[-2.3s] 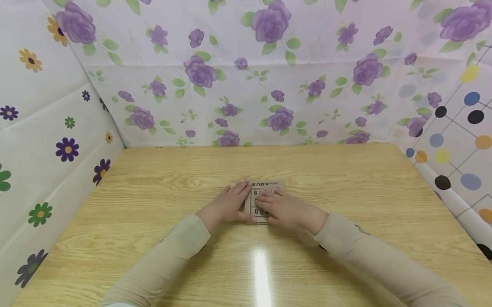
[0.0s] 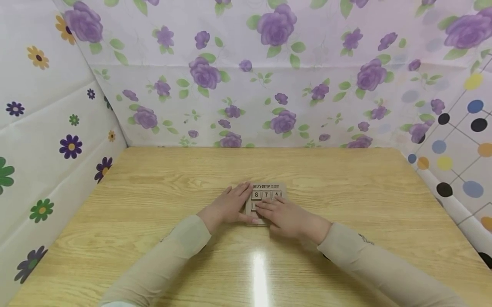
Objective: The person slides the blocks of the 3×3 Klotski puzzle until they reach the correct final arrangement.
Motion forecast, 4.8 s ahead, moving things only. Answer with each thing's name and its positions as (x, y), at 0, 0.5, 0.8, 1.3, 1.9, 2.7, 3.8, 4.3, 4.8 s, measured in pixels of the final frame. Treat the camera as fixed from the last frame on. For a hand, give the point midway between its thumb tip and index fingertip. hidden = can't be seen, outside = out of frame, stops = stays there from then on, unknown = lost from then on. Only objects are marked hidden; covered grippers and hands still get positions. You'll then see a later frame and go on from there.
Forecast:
wooden number 3 tile: (267, 214) (267, 214) (267, 214) (267, 214) (258, 213) stops
right hand: (260, 215) (262, 212) (267, 214) (272, 221) (263, 223) (272, 219) (275, 221) (271, 221) (276, 211)

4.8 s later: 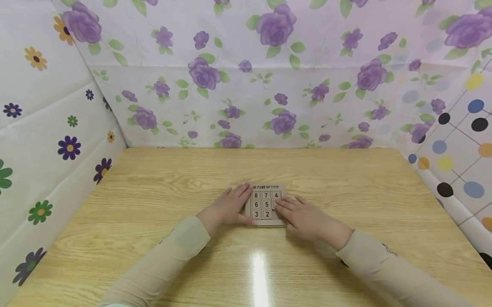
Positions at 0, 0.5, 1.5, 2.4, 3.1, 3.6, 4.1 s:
wooden number 1 tile: (277, 205) (277, 208) (278, 215) (278, 215) (278, 215) (278, 215) hidden
wooden number 4 tile: (276, 195) (276, 195) (276, 195) (277, 200) (277, 206) hidden hidden

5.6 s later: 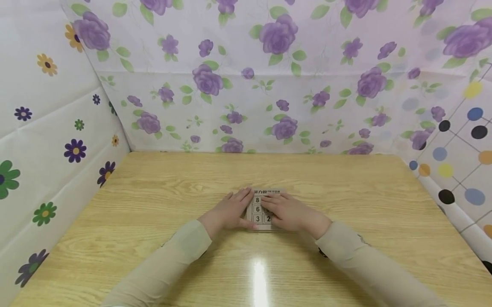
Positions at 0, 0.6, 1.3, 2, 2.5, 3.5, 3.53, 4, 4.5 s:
wooden number 8 tile: (258, 200) (259, 200) (268, 200) stops
right hand: (263, 207) (260, 208) (268, 208) (260, 214) (259, 208) (260, 223) (260, 222) (259, 215) (258, 212)

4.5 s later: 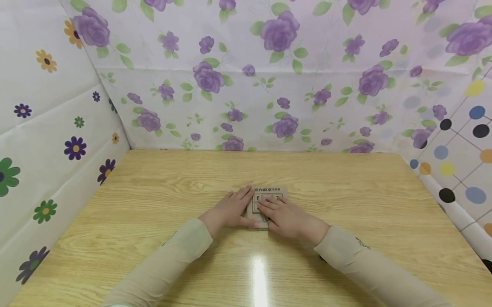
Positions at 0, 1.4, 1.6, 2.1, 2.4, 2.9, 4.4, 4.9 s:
right hand: (259, 210) (262, 221) (259, 220) (261, 221) (267, 219) (272, 221) stops

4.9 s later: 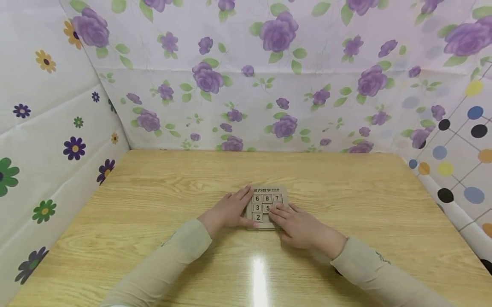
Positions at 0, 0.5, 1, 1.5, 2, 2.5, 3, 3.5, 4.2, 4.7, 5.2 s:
wooden number 4 tile: (278, 206) (278, 206) (278, 206) (278, 206) (278, 206) (278, 206) (278, 212) (278, 217) stops
right hand: (271, 221) (268, 221) (261, 223) (277, 222) (272, 224) (270, 218) unknown

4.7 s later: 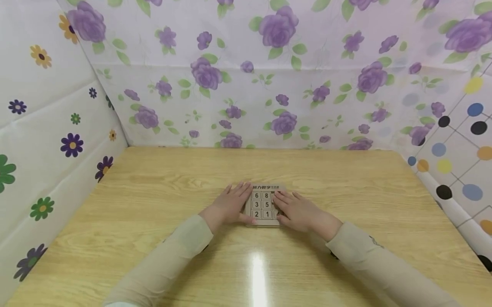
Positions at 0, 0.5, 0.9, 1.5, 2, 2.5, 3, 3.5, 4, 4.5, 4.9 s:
wooden number 6 tile: (257, 195) (257, 195) (257, 195) (257, 195) (257, 195) (257, 195) (258, 195) (266, 196) stops
wooden number 8 tile: (267, 195) (267, 195) (267, 195) (268, 196) (275, 195) hidden hidden hidden (277, 195) stops
right hand: (271, 205) (272, 212) (273, 202) (266, 203) (273, 202) (269, 200) (258, 203) (266, 203) (264, 208) (260, 209) (257, 205)

